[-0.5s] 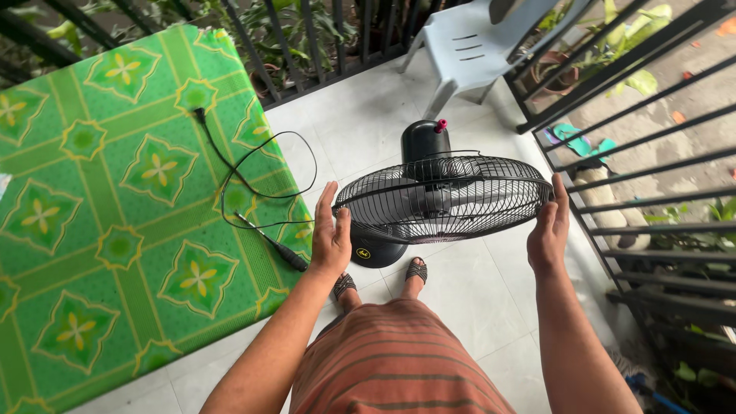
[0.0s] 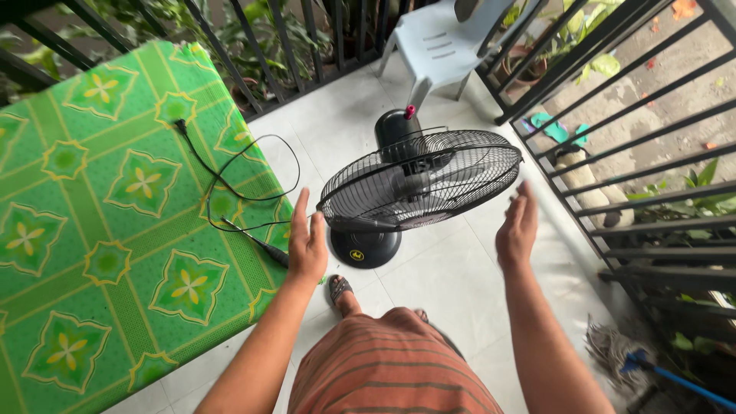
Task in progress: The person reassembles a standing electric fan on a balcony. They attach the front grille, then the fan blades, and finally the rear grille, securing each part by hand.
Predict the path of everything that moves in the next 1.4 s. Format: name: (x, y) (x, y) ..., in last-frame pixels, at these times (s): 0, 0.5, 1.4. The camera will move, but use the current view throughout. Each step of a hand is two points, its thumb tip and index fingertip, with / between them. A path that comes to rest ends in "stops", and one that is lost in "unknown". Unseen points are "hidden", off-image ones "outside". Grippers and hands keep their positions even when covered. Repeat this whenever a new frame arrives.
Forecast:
left hand: (318, 217)/(305, 193) (370, 276)/(365, 254) (391, 298)/(380, 272)
right hand: (518, 198)/(522, 183) (493, 256)/(488, 239) (474, 275)/(472, 254)

